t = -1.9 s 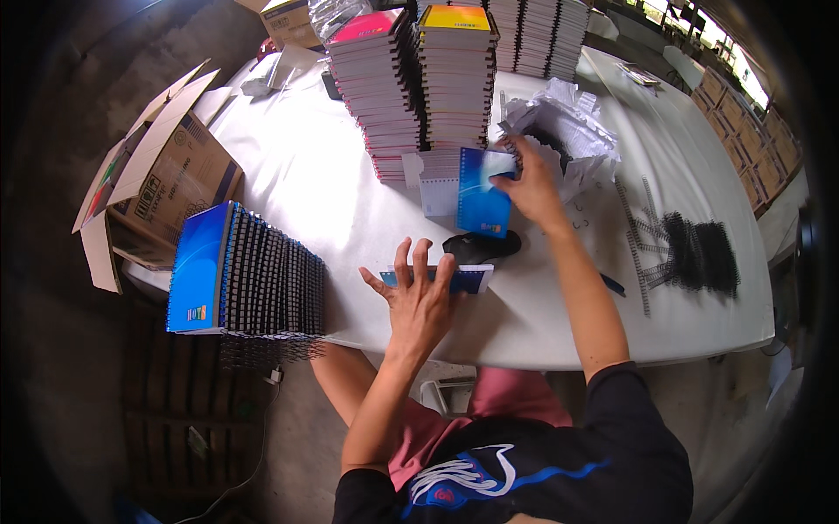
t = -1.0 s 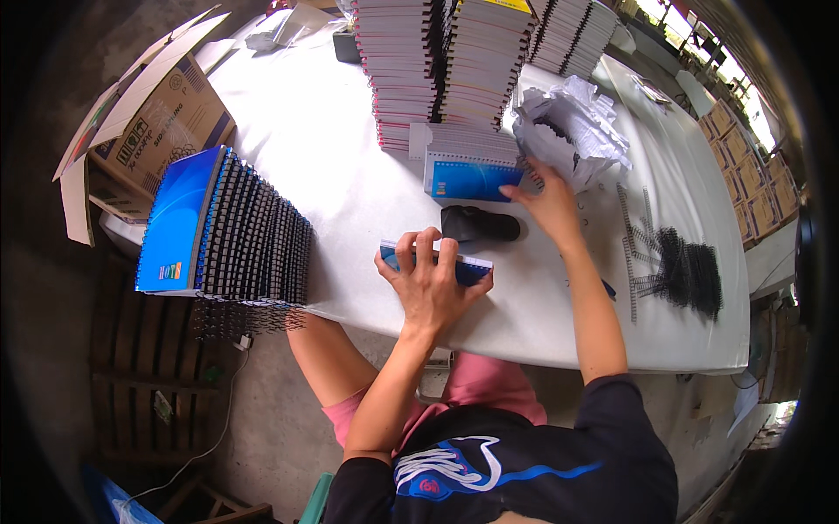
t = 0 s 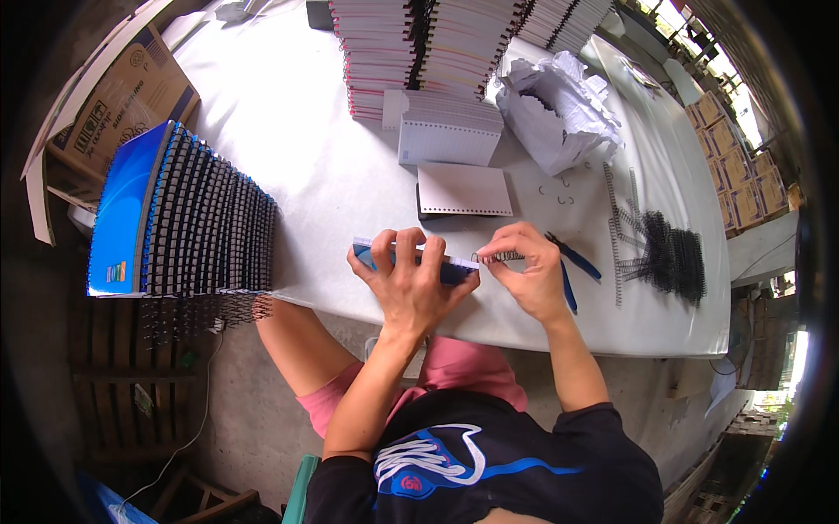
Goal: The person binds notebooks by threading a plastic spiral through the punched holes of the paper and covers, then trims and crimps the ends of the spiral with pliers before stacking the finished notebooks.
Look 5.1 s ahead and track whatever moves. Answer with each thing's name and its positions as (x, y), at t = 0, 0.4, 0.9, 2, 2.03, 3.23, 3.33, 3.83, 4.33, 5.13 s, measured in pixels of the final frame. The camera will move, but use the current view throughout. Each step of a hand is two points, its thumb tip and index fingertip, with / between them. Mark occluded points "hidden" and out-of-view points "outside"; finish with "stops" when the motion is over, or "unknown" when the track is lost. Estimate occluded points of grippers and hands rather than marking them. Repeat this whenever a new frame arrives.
blue-covered notebook: (416, 262) (419, 259) (410, 276) (423, 283) (423, 282) (443, 286) (438, 286) (430, 282) (428, 253) (425, 256)
black rubber sole-shaped pad: (439, 216) (439, 216) (439, 216) (499, 276) (524, 280) (419, 259) (461, 289) (383, 220) stops
blue-handled pliers: (568, 265) (568, 265) (568, 265) (568, 265) (568, 265) (568, 265) (568, 265) (568, 265) (523, 300) (491, 304)
black plastic spiral coil: (502, 257) (506, 268) (513, 296) (504, 293) (505, 293) (465, 286) (465, 285) (448, 275) (441, 241) (428, 243)
left hand: (468, 267)/(436, 251) (470, 268)/(434, 252) (465, 296)/(425, 276) (466, 290)/(416, 276) (466, 292)/(416, 277) (465, 299)/(383, 246) (463, 296)/(385, 247) (423, 269)/(387, 260) (429, 275)/(413, 250) (404, 270)/(365, 251)
right hand: (490, 260)/(485, 249) (494, 288)/(483, 270) (488, 268)/(472, 258) (498, 274)/(485, 263) (501, 277)/(487, 267) (450, 267)/(440, 254) (444, 268)/(431, 256) (524, 253)/(535, 211) (509, 309)/(525, 259) (486, 319)/(491, 273)

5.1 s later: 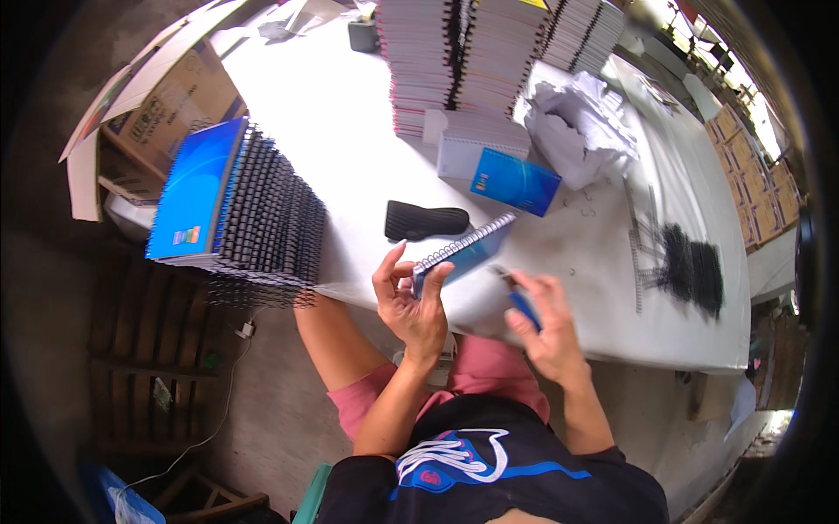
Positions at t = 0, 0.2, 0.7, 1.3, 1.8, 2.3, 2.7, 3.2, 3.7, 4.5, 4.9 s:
blue-covered notebook: (461, 254) (465, 248) (339, 28) (190, 194) (192, 185) stops
blue-covered notebook: hidden hidden hidden hidden hidden hidden hidden (473, 153) (478, 229) (469, 243) (471, 238)
loose blue punched cover sheet: (515, 181) (515, 181) (515, 181) (515, 181) (515, 181) (517, 185) (483, 162) hidden hidden hidden hidden
black rubber sole-shaped pad: (426, 220) (426, 220) (426, 220) (426, 220) (426, 220) (450, 243) (482, 269) (482, 269) (561, 251) (549, 248) (549, 248)
blue-handled pliers: (519, 300) (579, 271) (608, 273) stops
black plastic spiral coil: (464, 242) (461, 222) (342, 9) (221, 198) (218, 185) stops
black plastic spiral coil: hidden hidden hidden hidden hidden (638, 271) (636, 254) hidden hidden (554, 240) (543, 254)
left hand: (442, 266)/(408, 248) (396, 265)/(396, 251) (133, 287)/(103, 270) (195, 254)/(155, 220) (155, 384)/(124, 365) (498, 182)/(521, 142) (469, 181)/(481, 136) (470, 182)/(476, 157) (498, 240)/(491, 210) (514, 257)/(485, 229) (513, 258)/(484, 220)
right hand: (514, 316)/(519, 275) (554, 284)/(574, 251) outside (170, 160)/(134, 114) (390, 131)/(379, 105) (421, 266)/(412, 236) (619, 254)/(630, 246) (572, 254)/(573, 228) (573, 266)/(586, 227) (544, 244)/(534, 231) (535, 256)/(519, 248)

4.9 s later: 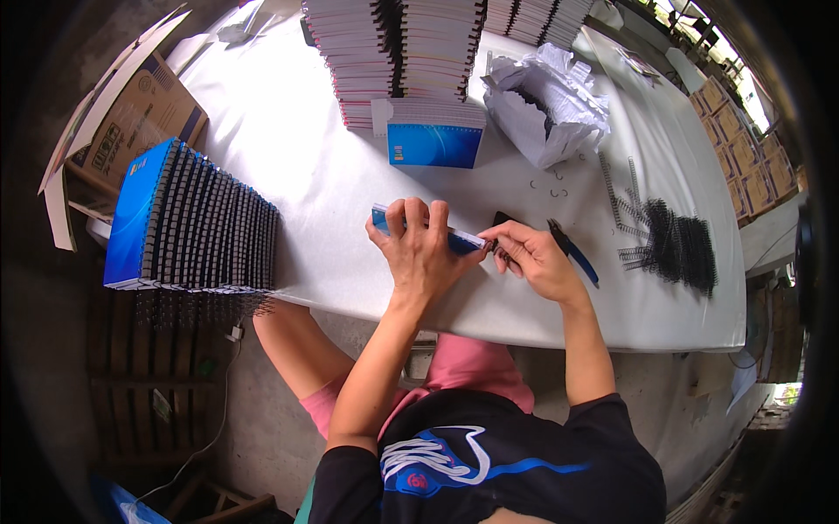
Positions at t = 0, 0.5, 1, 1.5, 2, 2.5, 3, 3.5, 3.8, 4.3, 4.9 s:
blue-covered notebook: (429, 231) (433, 227) (445, 229) (439, 248) (432, 260) (432, 267) (440, 264) (448, 258) (446, 263) (445, 260) (420, 230)
black rubber sole-shaped pad: (511, 228) (511, 228) (511, 228) (532, 240) (543, 196) (506, 282) (479, 252) (504, 230) (448, 252) (389, 206) (389, 206)
blue-handled pliers: (572, 252) (572, 252) (572, 252) (572, 252) (572, 252) (572, 252) (572, 252) (572, 252) (572, 252) (572, 252) (455, 275)
black plastic spiral coil: (499, 245) (510, 245) (513, 247) (514, 265) (514, 284) (524, 311) (497, 286) (487, 266) (476, 270) (461, 253) (433, 222)
left hand: (477, 247)/(441, 210) (483, 243)/(443, 215) (494, 250)/(456, 212) (470, 264)/(448, 234) (473, 284)/(435, 253) (473, 288)/(432, 260) (468, 280)/(426, 250) (462, 271)/(401, 218) (462, 273)/(400, 217) (427, 242)/(404, 226) (409, 245)/(390, 237)
right hand: (496, 246)/(480, 238) (498, 248)/(495, 229) (505, 246)/(499, 226) (542, 258)/(527, 225) (534, 230)/(533, 196) (501, 272)/(482, 257) (490, 260)/(473, 249) (475, 241)/(450, 230) (462, 237)/(438, 225) (524, 232)/(541, 190) (458, 306)/(453, 259)

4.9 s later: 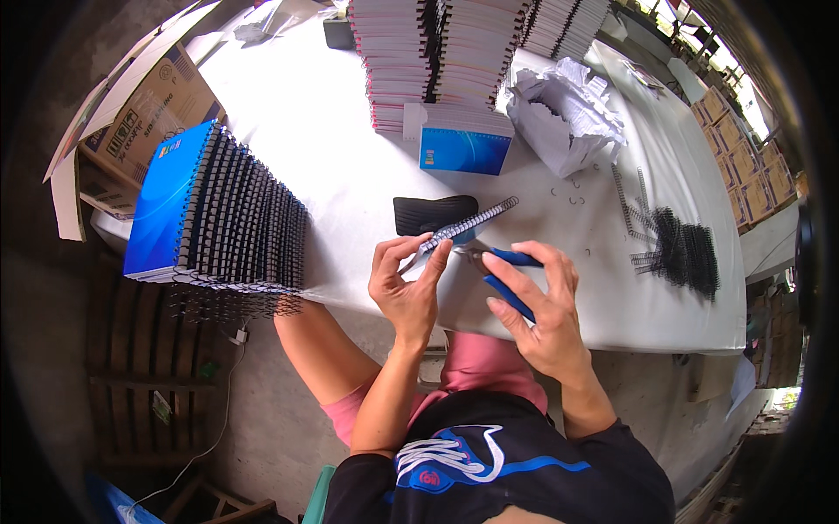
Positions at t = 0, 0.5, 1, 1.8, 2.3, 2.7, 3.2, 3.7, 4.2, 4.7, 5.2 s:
blue-covered notebook: (455, 232) (458, 223) (444, 221) (173, 199) (159, 199) stops
blue-covered notebook: (464, 151) (464, 151) (464, 151) (464, 151) (464, 151) (460, 157) (466, 145) (494, 193) (454, 271) (446, 270) (437, 268)
blue-handled pliers: (503, 272) (483, 298) (565, 253) (583, 261) stops
black plastic spiral coil: (468, 224) (466, 222) (441, 197) (220, 198) (184, 197) stops
black plastic spiral coil: hidden hidden hidden hidden hidden hidden hidden hidden hidden (691, 193) (533, 254)
left hand: (444, 246)/(426, 237) (448, 260)/(437, 254) (386, 251)/(362, 228) (122, 267)/(130, 226) (488, 185)/(493, 131) (446, 161)/(463, 134) (468, 170)/(475, 148) (490, 187)/(497, 169) (486, 286)/(455, 261) (489, 269)/(460, 261) (489, 273)/(463, 264)
right hand: (495, 304)/(494, 259) (493, 308)/(467, 282) (535, 269)/(557, 224) (186, 147)/(186, 134) (607, 205)/(621, 190) (623, 179)/(627, 184) (637, 192)/(638, 188) (636, 193)/(634, 185) (660, 215)/(680, 208) (687, 217)/(688, 203) (524, 262)/(517, 246)

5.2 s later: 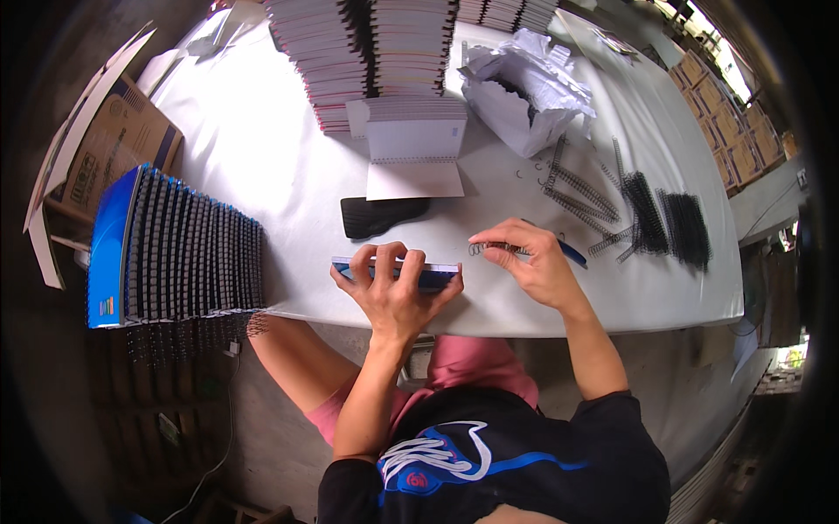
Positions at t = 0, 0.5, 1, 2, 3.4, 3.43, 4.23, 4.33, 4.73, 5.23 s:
blue-covered notebook: (396, 271) (398, 271) (398, 281) (402, 298) (417, 295) (415, 295) (428, 283) (431, 279) (427, 283) (418, 267)
black rubber sole-shaped pad: (383, 215) (383, 215) (383, 215) (379, 212) (462, 282) (474, 277) (430, 256) (479, 284) (442, 266) (409, 219)
blue-handled pliers: (564, 249) (564, 249) (564, 249) (564, 249) (564, 249) (564, 249) (564, 249) (564, 249) (564, 249) (541, 249)
black plastic spiral coil: (496, 248) (490, 257) (491, 262) (494, 307) (519, 291) (517, 297) (477, 282) (473, 280) (459, 279) (422, 254)
left hand: (452, 271)/(421, 265) (458, 275)/(424, 259) (452, 275)/(425, 259) (444, 306)/(403, 284) (452, 300)/(406, 291) (453, 300)/(406, 291) (445, 303)/(370, 262) (450, 301)/(370, 259) (449, 304)/(366, 256) (390, 265)/(380, 262)
right hand: (486, 257)/(477, 241) (471, 273)/(467, 258) (473, 274)/(467, 263) (406, 228)/(380, 193) (473, 286)/(461, 275) (472, 280)/(460, 268) (446, 262)/(431, 256) (456, 278)/(436, 279) (425, 263)/(404, 252) (540, 265)/(564, 231)

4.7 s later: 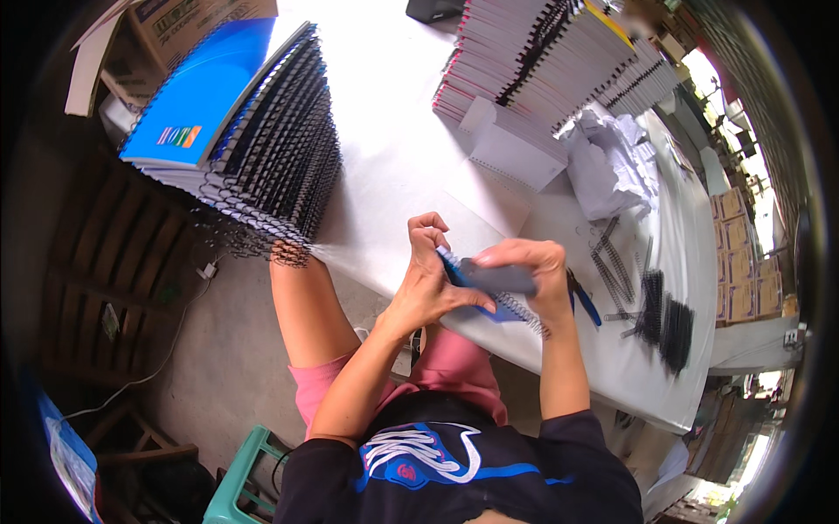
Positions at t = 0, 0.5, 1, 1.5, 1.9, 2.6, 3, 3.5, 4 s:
blue-covered notebook: (475, 286) (471, 268) (485, 247) (484, 246) (477, 240) outside (209, 82) stops
black rubber sole-shaped pad: (498, 275) (479, 222) stops
blue-handled pliers: (581, 296) (574, 296) (530, 303) (506, 334) (562, 292) hidden hidden (575, 299) (575, 299)
black plastic spiral coil: (498, 293) (476, 257) (491, 245) (492, 246) (484, 214) outside (252, 92) stops
left hand: (493, 312)/(441, 237) (462, 254)/(451, 249) (472, 271)/(471, 247) (471, 277)/(476, 256) (422, 242)/(410, 220) (149, 130)/(168, 95) (116, 193)/(139, 108) (531, 203)/(547, 155) (484, 161)/(465, 115)
right hand: (492, 266)/(481, 248) (563, 309)/(593, 289) (499, 330)/(507, 288) (506, 343)/(483, 310) (539, 302)/(562, 271) unknown

